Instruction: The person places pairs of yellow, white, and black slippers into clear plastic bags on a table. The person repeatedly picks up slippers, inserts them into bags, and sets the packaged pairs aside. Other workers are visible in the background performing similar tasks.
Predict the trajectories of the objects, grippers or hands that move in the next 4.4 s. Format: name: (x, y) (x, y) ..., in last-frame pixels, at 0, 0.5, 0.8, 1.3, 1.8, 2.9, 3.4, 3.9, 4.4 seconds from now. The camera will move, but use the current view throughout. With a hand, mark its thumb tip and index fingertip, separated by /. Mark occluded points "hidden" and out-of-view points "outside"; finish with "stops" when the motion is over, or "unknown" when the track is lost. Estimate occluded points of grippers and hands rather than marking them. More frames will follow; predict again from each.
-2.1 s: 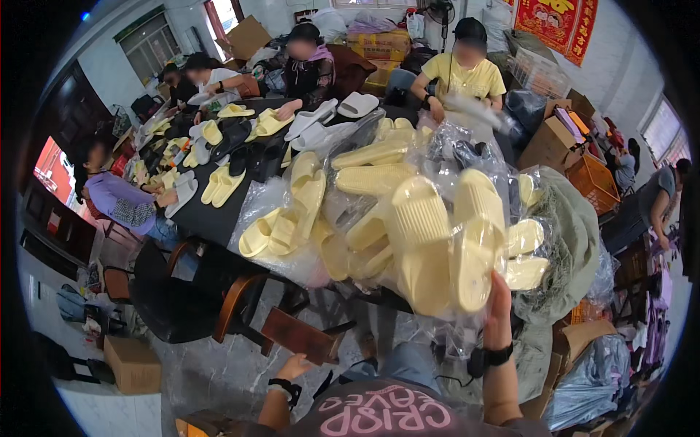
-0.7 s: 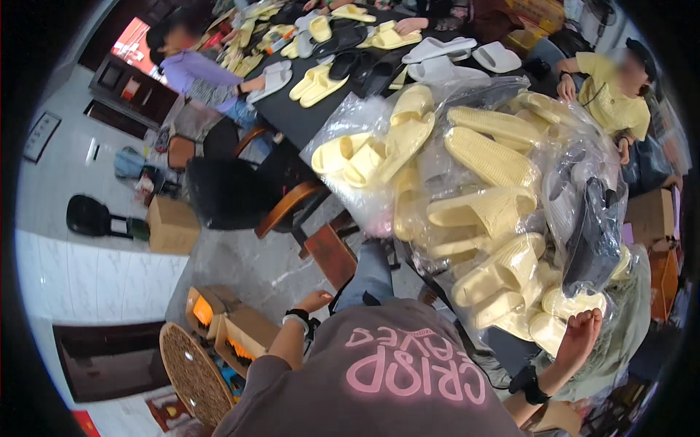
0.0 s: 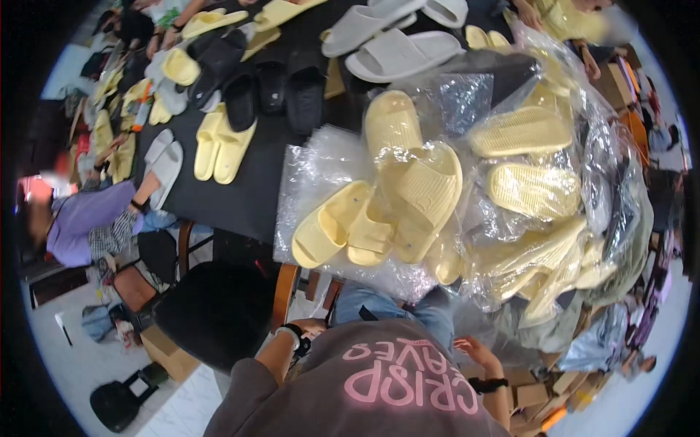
stack of clear plastic bags: (339, 213) (339, 213) (339, 213) (339, 213) (339, 213) (339, 213) (339, 213) (339, 213) (363, 209)
pair of yellow slippers: (348, 226) (348, 226) (348, 226) (348, 226) (348, 226) (348, 226) (348, 226) (353, 224) (361, 218)
left hand: (328, 332)/(328, 334) (292, 327)/(289, 329) (296, 320)/(295, 322) (301, 316)/(300, 317) (296, 318)/(296, 318) (298, 309)/(298, 308) (291, 278)/(296, 265) (335, 248)/(341, 227) (350, 239)/(354, 227)
right hand: (459, 346)/(454, 341) (419, 345)/(415, 343) (427, 338)/(424, 338) (413, 317)/(411, 317) (414, 329)/(414, 329) (392, 340)/(393, 340) (435, 329)/(436, 320) (377, 274)/(381, 268) (383, 277)/(381, 259)

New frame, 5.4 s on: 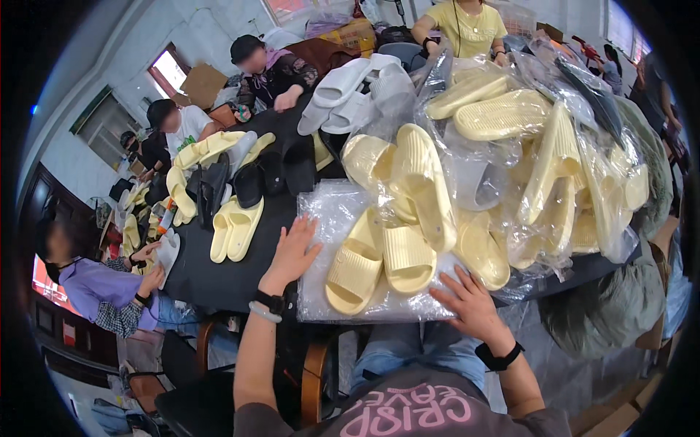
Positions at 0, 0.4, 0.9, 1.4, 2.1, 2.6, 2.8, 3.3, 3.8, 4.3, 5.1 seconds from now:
stack of clear plastic bags: (377, 257) (379, 257) (385, 256) (399, 260) (378, 257) (376, 255) (379, 256) (350, 301) (344, 302) (344, 300) (338, 290)
pair of yellow slippers: (381, 257) (381, 257) (381, 257) (381, 257) (381, 257) (381, 257) (381, 257) (381, 257) (381, 257) (381, 257) (344, 312)
pair of yellow slippers: (402, 184) (402, 184) (402, 184) (402, 184) (402, 184) (402, 184) (402, 184) (402, 184) (344, 221) (361, 175) (374, 190)
clear plastic bag: (404, 169) (404, 169) (404, 169) (404, 169) (404, 169) (404, 169) (404, 169) (404, 169) (342, 209) (357, 168) (368, 194)
left hand: (318, 247)/(314, 221) (335, 249)/(329, 224) (360, 283)/(364, 242) (347, 235)/(333, 222) (324, 246)/(315, 244) (317, 247)/(327, 249) (324, 250)/(329, 245) (276, 305)/(282, 299) (278, 314)/(282, 306) (263, 321)/(276, 312) (277, 321)/(287, 315)
right hand: (449, 320)/(433, 291) (451, 324)/(433, 293) (441, 322)/(431, 290) (455, 296)/(456, 267) (459, 280)/(470, 248) (454, 283)/(466, 253) (458, 281)/(468, 252) (461, 288)/(466, 261) (376, 273)/(364, 227) (393, 212)/(377, 189) (335, 342)/(331, 323)

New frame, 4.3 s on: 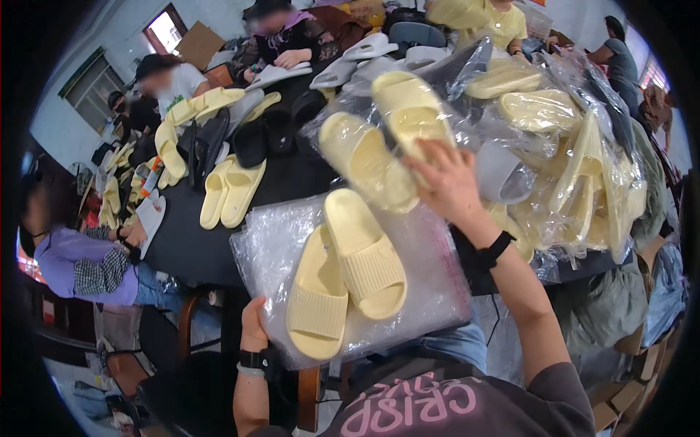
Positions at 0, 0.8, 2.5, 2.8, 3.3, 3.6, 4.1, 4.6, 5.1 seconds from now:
stack of clear plastic bags: (352, 275) (343, 263) (390, 267) (385, 292) (207, 261) (132, 217) (130, 227) (131, 228) (112, 229)
pair of yellow slippers: (345, 273) (355, 289) (259, 144) stops
pair of yellow slippers: (390, 142) (404, 160) stops
clear plastic bag: (390, 133) (407, 163) stops
left hand: (261, 297)/(274, 286) (278, 297)/(288, 290) (274, 313)/(284, 309) (268, 356)/(276, 353) (183, 368)/(184, 358) (139, 305)/(136, 295) (148, 280)/(146, 273) (151, 274)/(145, 266) (115, 268)/(124, 254)
right hand: (422, 184)/(411, 158) (352, 322)/(346, 301) (421, 274)/(414, 247) (429, 282)/(415, 265) (456, 257)/(440, 246) (458, 256)/(445, 246) (453, 260)/(444, 253) stops

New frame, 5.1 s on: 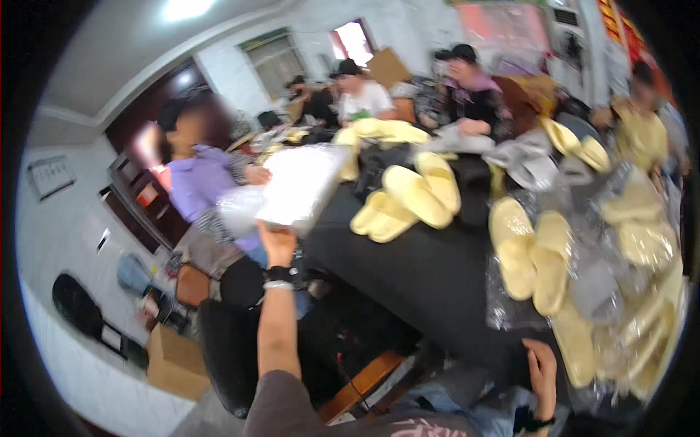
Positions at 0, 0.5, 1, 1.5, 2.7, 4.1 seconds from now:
stack of clear plastic bags: (287, 191) (374, 140) (374, 140) hidden hidden hidden
pair of yellow slippers: (532, 255) (532, 255) (512, 288) (480, 308) (481, 313) (571, 337)
clear plastic bag: (528, 260) (528, 260) (511, 291) (483, 313) (481, 314) (496, 314)
left hand: (258, 217)/(271, 212) (472, 309)/(491, 282) (480, 350)/(483, 347) (489, 371)/(495, 352) (412, 301)/(416, 286) (451, 311)/(443, 282)
right hand: (531, 352)/(527, 344) (528, 351)/(534, 333) (531, 346)/(545, 325) (537, 334)/(545, 313) (530, 363)/(530, 347) (573, 376)/(572, 365)

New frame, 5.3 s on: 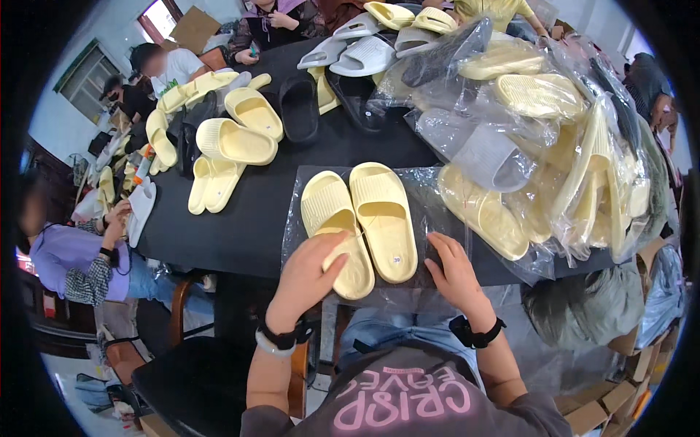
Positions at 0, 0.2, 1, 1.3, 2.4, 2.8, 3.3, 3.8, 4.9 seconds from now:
pair of yellow slippers: (359, 229) (359, 225) (231, 84) (246, 89) stops
pair of yellow slippers: (494, 210) (494, 210) (494, 210) (494, 210) (494, 204) (505, 194) (339, 261) (372, 233) (360, 224)
clear plastic bag: (504, 219) (504, 219) (504, 219) (504, 219) (503, 211) (512, 201) (361, 263) (385, 241) (386, 233)
left hand: (347, 258)/(345, 234) (366, 235)/(361, 216) (231, 90)/(228, 76) (269, 119)/(263, 100) (300, 230)/(300, 211) (300, 229)/(299, 210) (316, 246)/(303, 216) (293, 223)/(294, 213) (299, 182)/(300, 174)
right hand: (429, 263)/(430, 239) (426, 265)/(425, 244) (423, 275)/(420, 252) (427, 271)/(425, 249) (490, 219)/(496, 212) (557, 208)/(557, 203) (359, 307)/(349, 298) (390, 297)/(384, 287) (455, 278)/(470, 246)

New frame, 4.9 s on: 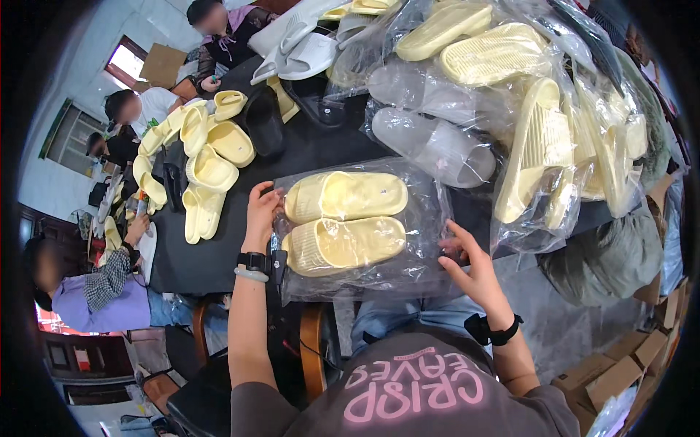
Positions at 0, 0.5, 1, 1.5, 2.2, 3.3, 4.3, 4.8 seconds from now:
pair of yellow slippers: (346, 221) (341, 221) (337, 222) (361, 230) (526, 246) (373, 232) stops
clear plastic bag: (364, 227) (364, 229) (362, 230) (360, 233) (361, 231) (357, 231) (359, 233) (347, 230)
left hand: (277, 193)/(277, 186) (276, 205)/(274, 185) (280, 244)/(279, 223) (285, 246)/(283, 223) (303, 276)/(279, 222) (277, 289)/(275, 288) (273, 255)/(270, 261) (266, 218)/(269, 217)
right hand: (445, 260)/(454, 224) (473, 266)/(468, 223) (379, 256)/(362, 247) (370, 246)/(349, 235) (530, 305)/(542, 265) (382, 248)/(364, 227) (446, 239)/(464, 198) (431, 217)/(430, 182)

